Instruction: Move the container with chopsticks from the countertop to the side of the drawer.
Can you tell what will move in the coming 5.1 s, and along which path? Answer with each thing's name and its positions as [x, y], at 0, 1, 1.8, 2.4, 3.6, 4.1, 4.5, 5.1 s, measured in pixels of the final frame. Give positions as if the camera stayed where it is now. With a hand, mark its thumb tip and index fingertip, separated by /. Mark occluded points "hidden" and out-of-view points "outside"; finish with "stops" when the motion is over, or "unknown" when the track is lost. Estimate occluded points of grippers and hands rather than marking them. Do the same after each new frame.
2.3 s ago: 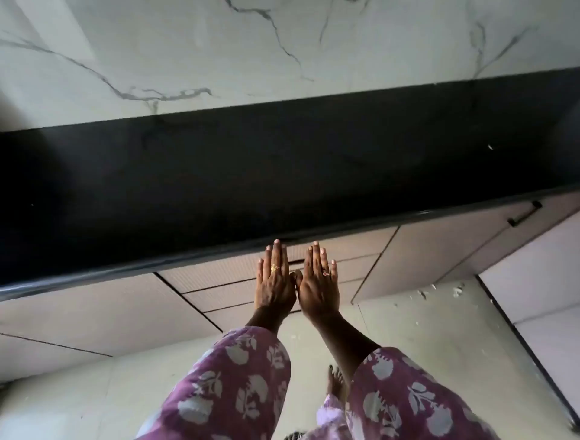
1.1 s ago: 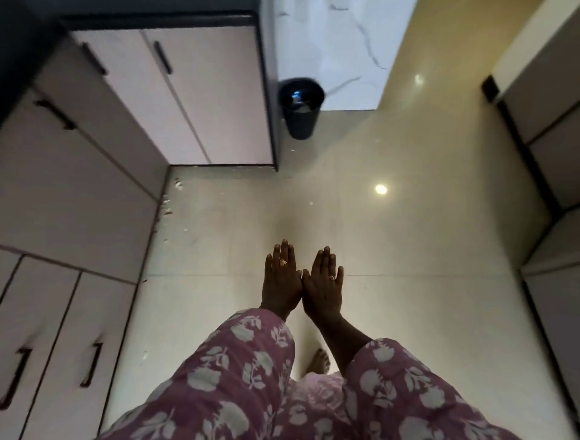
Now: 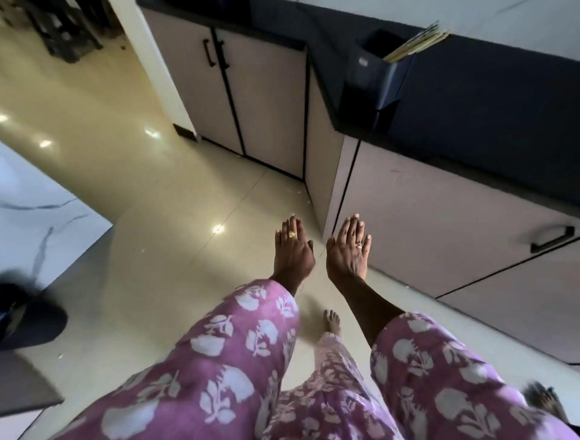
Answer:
dark plastic chopstick container: [375, 74] [388, 48] [314, 209] outside hidden hidden hidden hidden
left hand: [307, 239]/[295, 215] [364, 53]/[352, 60] [285, 217]/[279, 211] outside unknown
right hand: [334, 236]/[351, 215] [394, 64]/[405, 75] [341, 216]/[339, 213] [286, 438]/[276, 423] unknown

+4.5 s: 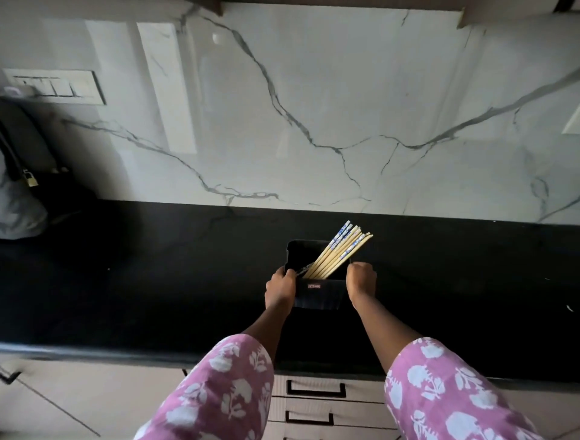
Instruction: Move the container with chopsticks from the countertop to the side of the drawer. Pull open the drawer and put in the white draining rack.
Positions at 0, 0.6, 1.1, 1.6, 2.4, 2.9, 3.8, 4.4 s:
ribbed drawer with black handle: [314, 388] [314, 388] [314, 388] [314, 388] [317, 398] [318, 435] outside outside
left hand: [290, 271]/[291, 267] [293, 264]/[287, 267] [319, 370]/[316, 380] [305, 387]/[310, 371] [313, 437]/outside outside outside outside
right hand: [357, 268]/[348, 272] [353, 265]/[347, 270] [333, 389]/[335, 376] [321, 431]/[321, 409] [326, 418]/[322, 409] outside outside outside

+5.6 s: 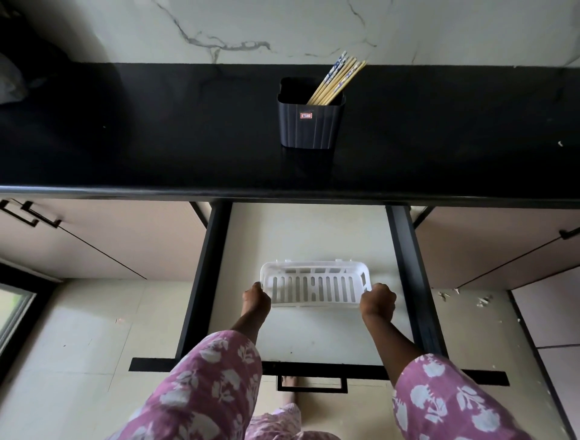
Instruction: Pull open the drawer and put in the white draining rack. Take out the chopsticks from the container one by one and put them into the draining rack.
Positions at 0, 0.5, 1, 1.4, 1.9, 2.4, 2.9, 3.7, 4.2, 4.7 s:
dark plastic chopstick container: [310, 115] [310, 115] [310, 115] [310, 117] [329, 121] stops
blue-patterned wooden chopstick: hidden hidden hidden hidden hidden [366, 95] [386, 67] [314, 190] [318, 282] [311, 282]
left hand: [254, 298]/[266, 298] [255, 243]/[249, 248] [281, 180]/[250, 160] [287, 187]/[256, 158] [288, 186]/[256, 157] [286, 187]/[256, 157] [287, 186]/[256, 158] [278, 184]/[258, 163] stops
right hand: [373, 297]/[370, 297] [370, 264]/[376, 269] [336, 128]/[338, 113] [338, 105]/[330, 106] [361, 106]/[354, 107] [361, 84]/[376, 92] [402, 46]/[402, 54] [302, 167]/[302, 171] [302, 274]/[292, 271] [301, 279]/[290, 274]

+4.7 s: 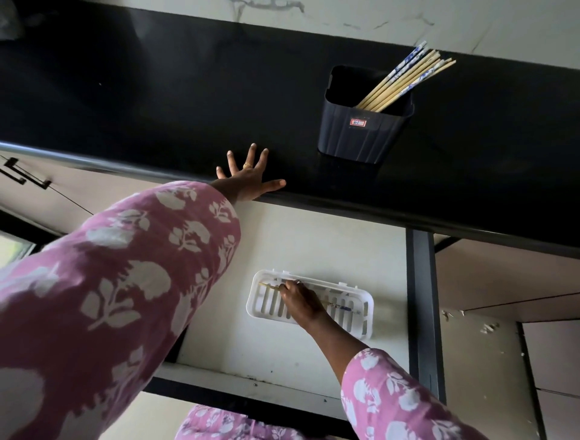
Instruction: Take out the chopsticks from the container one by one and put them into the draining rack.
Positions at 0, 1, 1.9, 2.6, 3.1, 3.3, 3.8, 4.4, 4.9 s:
blue-patterned wooden chopstick: hidden hidden [410, 88] [452, 39] [378, 57] [368, 88] [336, 179] [306, 300] [304, 298]
left hand: [286, 183]/[266, 151] [287, 183]/[268, 150] [286, 184]/[267, 150] [311, 107]/[289, 105] outside [369, 23]/[386, 33] [328, 96]/[324, 124] [283, 189]/[258, 155] [282, 187]/[259, 153]
right hand: [295, 295]/[285, 285] [352, 172]/[341, 176] [423, 77]/[430, 78] [531, 15]/[512, 33] [402, 138]/[400, 144] [383, 119]/[383, 148] [326, 179]/[333, 173] [309, 299]/[304, 301] [300, 303]/[292, 306]

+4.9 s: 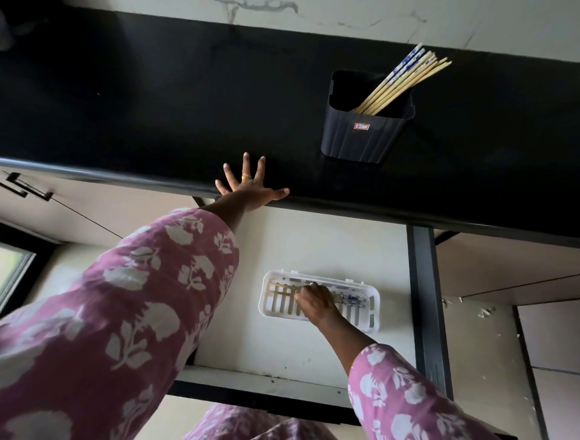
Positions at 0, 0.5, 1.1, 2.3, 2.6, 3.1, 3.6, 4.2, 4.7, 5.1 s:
blue-patterned wooden chopstick: hidden hidden hidden [389, 90] [401, 80] [464, 32] [326, 201] [313, 295] stops
right hand: [310, 301]/[302, 305] [329, 274]/[327, 285] [417, 89]/[419, 90] [391, 86]/[396, 90] [406, 82]/[409, 78] [480, 12]/[477, 11] [323, 199]/[326, 189] [308, 291]/[310, 298] [305, 295]/[302, 298] [333, 250]/[325, 253]

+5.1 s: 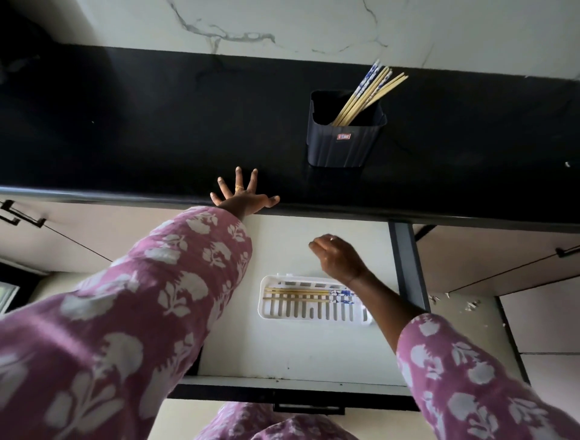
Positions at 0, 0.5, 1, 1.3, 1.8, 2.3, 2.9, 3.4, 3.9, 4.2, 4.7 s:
blue-patterned wooden chopstick: hidden hidden [378, 97] [378, 101] [422, 54] [391, 97] [313, 290] [307, 304] stops
right hand: [323, 249]/[316, 253] [395, 95]/[397, 88] [376, 88]/[391, 98] [375, 95]/[388, 104] [450, 21]/[445, 31] [413, 55]/[405, 53] [293, 283]/[286, 284] [272, 302]/[267, 289] [302, 302]/[298, 296] [321, 216]/[322, 228] [390, 100]/[392, 104]

